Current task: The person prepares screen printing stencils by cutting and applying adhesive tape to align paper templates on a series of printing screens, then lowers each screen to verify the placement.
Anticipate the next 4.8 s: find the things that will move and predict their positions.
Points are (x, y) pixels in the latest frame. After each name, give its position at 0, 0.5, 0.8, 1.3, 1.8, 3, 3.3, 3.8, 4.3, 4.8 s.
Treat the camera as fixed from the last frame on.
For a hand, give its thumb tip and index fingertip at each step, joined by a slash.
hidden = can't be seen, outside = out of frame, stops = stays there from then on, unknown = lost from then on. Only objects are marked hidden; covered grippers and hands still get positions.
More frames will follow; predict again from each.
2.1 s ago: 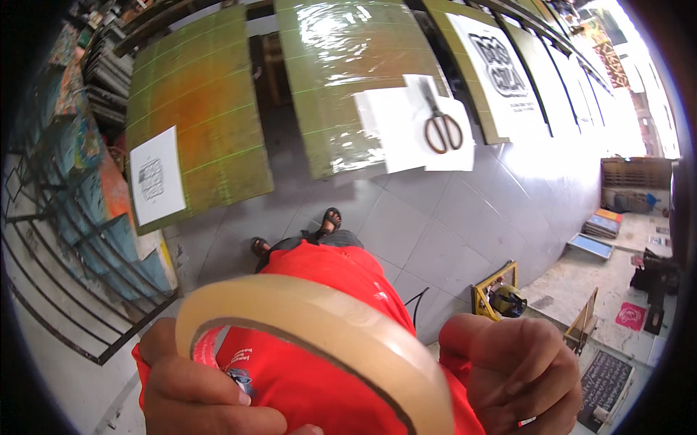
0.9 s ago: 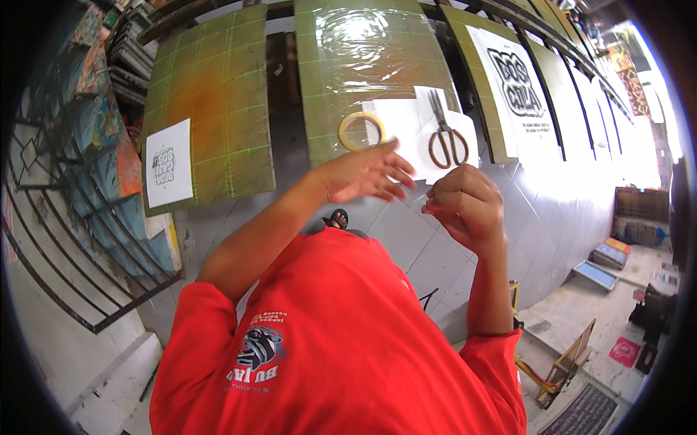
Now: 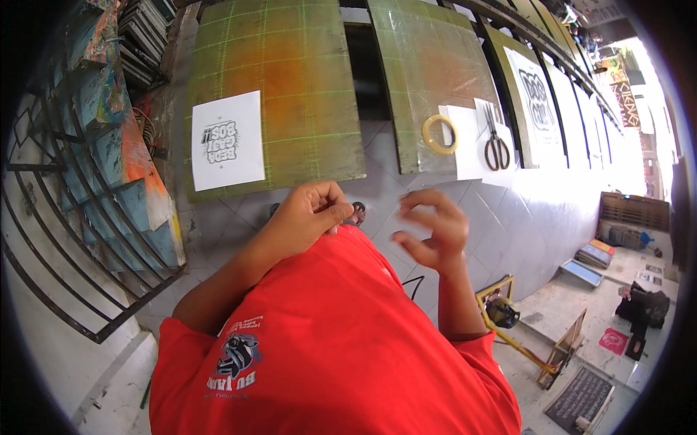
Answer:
small piece of clear tape: (355, 208) (299, 180) (306, 147) (278, 144) (270, 145) (279, 132) (280, 130) (277, 130) (275, 131) hidden
left hand: (353, 206)/(345, 210) (296, 185)/(288, 190) (252, 179)/(239, 158) (266, 186)/(243, 147) (268, 184)/(243, 147) (253, 171)/(242, 140) (254, 171)/(245, 140) (263, 175)/(249, 141) (281, 178)/(261, 134) (280, 177)/(258, 135)
right hand: (402, 232)/(411, 204) (306, 183)/(307, 165) (308, 144)/(308, 137) (286, 128)/(280, 137) (280, 133)/(275, 143) (282, 130)/(286, 123) (279, 130)/(284, 122) (274, 128)/(275, 125) (274, 130)/(277, 125) (309, 114)/(314, 113)

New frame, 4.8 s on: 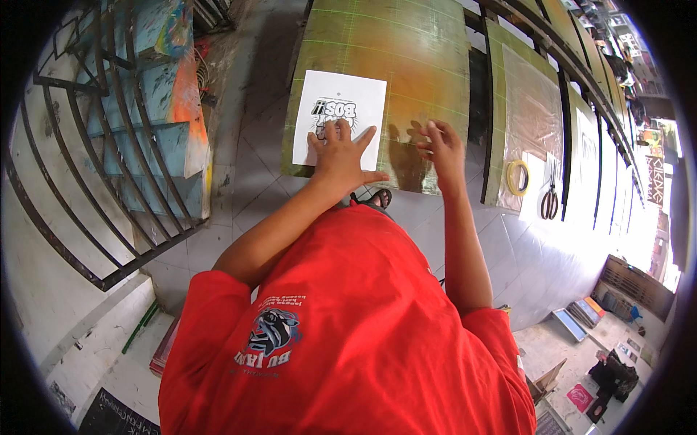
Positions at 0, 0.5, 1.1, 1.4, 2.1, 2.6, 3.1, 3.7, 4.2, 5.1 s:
roll of clear yellowish tape: (517, 177) (517, 177) (511, 174) (518, 183) (613, 290) (608, 280) (561, 226) (540, 224) (532, 218) (585, 277)
left hand: (385, 176)/(371, 126) (473, 181)/(486, 159) (501, 189)/(505, 184) (514, 197)/(514, 188) (601, 336)/(610, 329) (600, 310)/(597, 304) (556, 236)/(555, 232) (539, 229)/(538, 226) (536, 219)/(535, 212) (582, 309)/(583, 305)
right hand: (431, 127)/(429, 124) (519, 221)/(521, 218) (512, 197)/(515, 194) (526, 206)/(525, 206) (616, 316)/(618, 329) (616, 312)/(616, 322) (558, 194)/(556, 198) (575, 188)/(569, 188) (541, 216)/(536, 214) (598, 304)/(599, 310)

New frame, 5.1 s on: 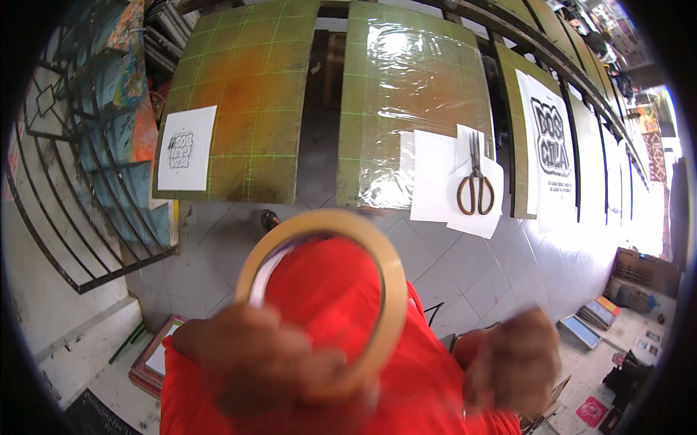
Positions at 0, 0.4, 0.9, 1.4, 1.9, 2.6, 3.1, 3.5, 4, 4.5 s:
roll of clear yellowish tape: (321, 304) (369, 378) (385, 186) (381, 165) stops
white paper template printed BEDA GAJI BOS: (185, 149) (185, 149) (185, 149) (185, 149) (185, 149) (185, 149) (205, 152) (203, 154) stops
small piece of clear tape: hidden hidden hidden (438, 230) (332, 208) (137, 196) (147, 179) (160, 167) (169, 154) (178, 153)
left hand: (376, 376)/(363, 368) outside (398, 234)/(396, 225) (394, 187)/(389, 178) (324, 211)/(327, 216) (133, 198)/(134, 199) (143, 184)/(146, 186) (156, 168)/(162, 169) (163, 153)/(169, 153) (173, 153)/(178, 156)
right hand: (468, 369)/(478, 381) outside (483, 416)/(504, 428) (447, 240)/(444, 236) (346, 224)/(338, 220) (181, 137)/(185, 113) (196, 130)/(194, 108) (190, 131)/(192, 110) (196, 122)/(194, 116) (193, 121)/(192, 118)

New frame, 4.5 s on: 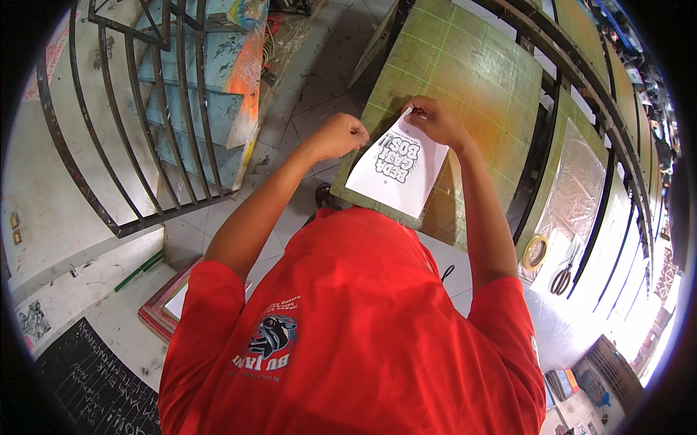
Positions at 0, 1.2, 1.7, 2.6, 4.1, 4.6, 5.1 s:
metal-framed green printing screen: (376, 46) (376, 46) (376, 46) (376, 46) (376, 46) (381, 12) (345, 5)
left hand: (363, 139)/(364, 143) (361, 143)/(359, 146) (360, 144)/(358, 146) (365, 142)/(359, 146) (370, 61)/(359, 43) (392, 53)/(386, 39) (330, 26)/(323, 20)
right hand: (408, 120)/(405, 113) (405, 116)/(403, 110) (405, 118)/(403, 95) (374, 171)/(369, 155) (373, 286)/(378, 282) (293, 292)/(301, 291) (321, 279)/(331, 277)

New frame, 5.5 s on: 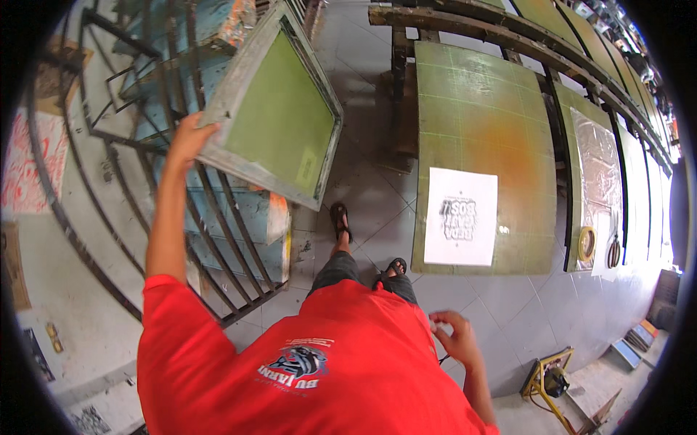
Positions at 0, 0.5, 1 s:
metal-framed green printing screen: (279, 111) (126, 275) outside

